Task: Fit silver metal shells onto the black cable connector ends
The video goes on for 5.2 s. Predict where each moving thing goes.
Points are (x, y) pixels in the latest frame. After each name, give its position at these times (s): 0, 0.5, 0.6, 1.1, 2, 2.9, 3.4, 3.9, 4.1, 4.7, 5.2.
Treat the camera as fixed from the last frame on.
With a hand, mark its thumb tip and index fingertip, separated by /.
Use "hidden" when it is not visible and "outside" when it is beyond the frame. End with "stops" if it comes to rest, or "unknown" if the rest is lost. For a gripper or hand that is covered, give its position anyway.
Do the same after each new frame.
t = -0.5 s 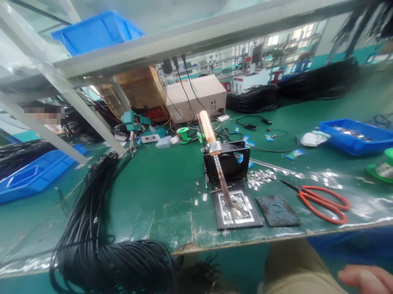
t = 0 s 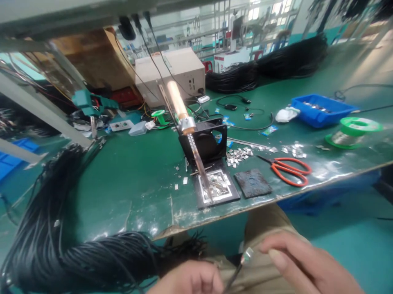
black cable with silver connector: hidden (244, 253) (244, 257) (241, 254) (236, 251) (233, 249) (223, 240) (221, 235) (220, 233) (215, 215) (216, 211)
thin piece of solder wire: hidden hidden hidden hidden hidden hidden hidden hidden hidden (233, 217) (222, 213)

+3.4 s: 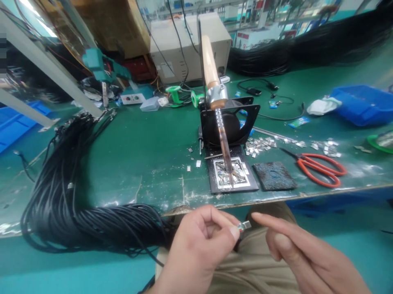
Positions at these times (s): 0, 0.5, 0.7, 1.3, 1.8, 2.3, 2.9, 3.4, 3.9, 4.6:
black cable with silver connector: (241, 227) (239, 221) (239, 219) (233, 201) (233, 197) (233, 195) (233, 195) (233, 193) stops
thin piece of solder wire: hidden hidden hidden (251, 206) (239, 200) (238, 198) (237, 197) (238, 196) (237, 194) (237, 193)
left hand: (245, 228)/(233, 237) (239, 220)/(231, 231) (241, 219)/(230, 230) (235, 200)/(227, 211) (234, 194)/(227, 206) (234, 196)/(227, 207) (233, 195)/(226, 206) (234, 192)/(225, 203) (233, 190)/(224, 201) (232, 189)/(223, 199)
right hand: (269, 234)/(252, 218) (275, 228)/(273, 236) (268, 235)/(263, 230) (258, 214)/(257, 215) (246, 205)/(245, 210) (244, 204)/(241, 207) (242, 202)/(240, 206) (242, 199)/(240, 206) (242, 198)/(239, 204) (242, 197)/(237, 201)

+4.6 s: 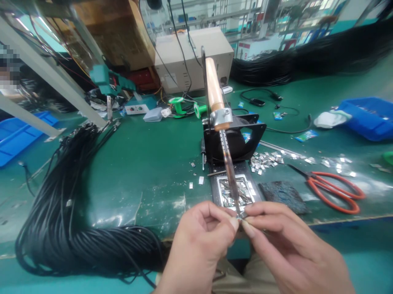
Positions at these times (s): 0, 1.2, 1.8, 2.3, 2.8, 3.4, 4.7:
right hand: (250, 225)/(246, 231) (249, 225)/(245, 232) (250, 214)/(248, 223) (242, 206)/(247, 219) (243, 206)/(248, 220) (243, 203)/(246, 218) (245, 205)/(246, 217)

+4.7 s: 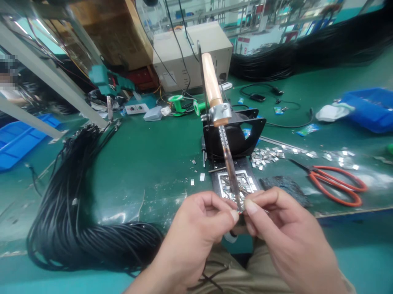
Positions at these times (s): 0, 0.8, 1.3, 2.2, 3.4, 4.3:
black cable with silver connector: (239, 212) (239, 212) (239, 211) (243, 229) (248, 234) (242, 227)
left hand: (246, 212)/(231, 220) (246, 214)/(231, 222) (246, 212)/(232, 222) (252, 234)/(239, 242) (256, 237)/(244, 250) (241, 227)/(234, 238)
right hand: (246, 199)/(247, 211) (244, 199)/(248, 212) (244, 199)/(248, 212) (251, 219)/(257, 232) (251, 218)/(259, 235) (251, 223)/(255, 237)

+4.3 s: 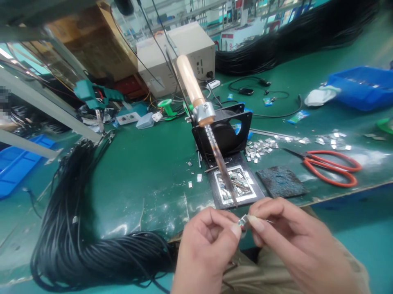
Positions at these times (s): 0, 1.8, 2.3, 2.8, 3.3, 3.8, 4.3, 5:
black cable with silver connector: (241, 224) hidden (240, 255) (238, 228) (241, 221) (240, 218) (240, 216) (238, 212)
dark square cleaning pad: (281, 181) (250, 236) (266, 203) (280, 175) stops
thin piece of solder wire: (260, 219) (275, 226) (281, 218) (287, 211) (254, 225) (250, 222) (250, 220) (247, 217)
right hand: (249, 219)/(254, 232) (264, 229)/(270, 239) unknown

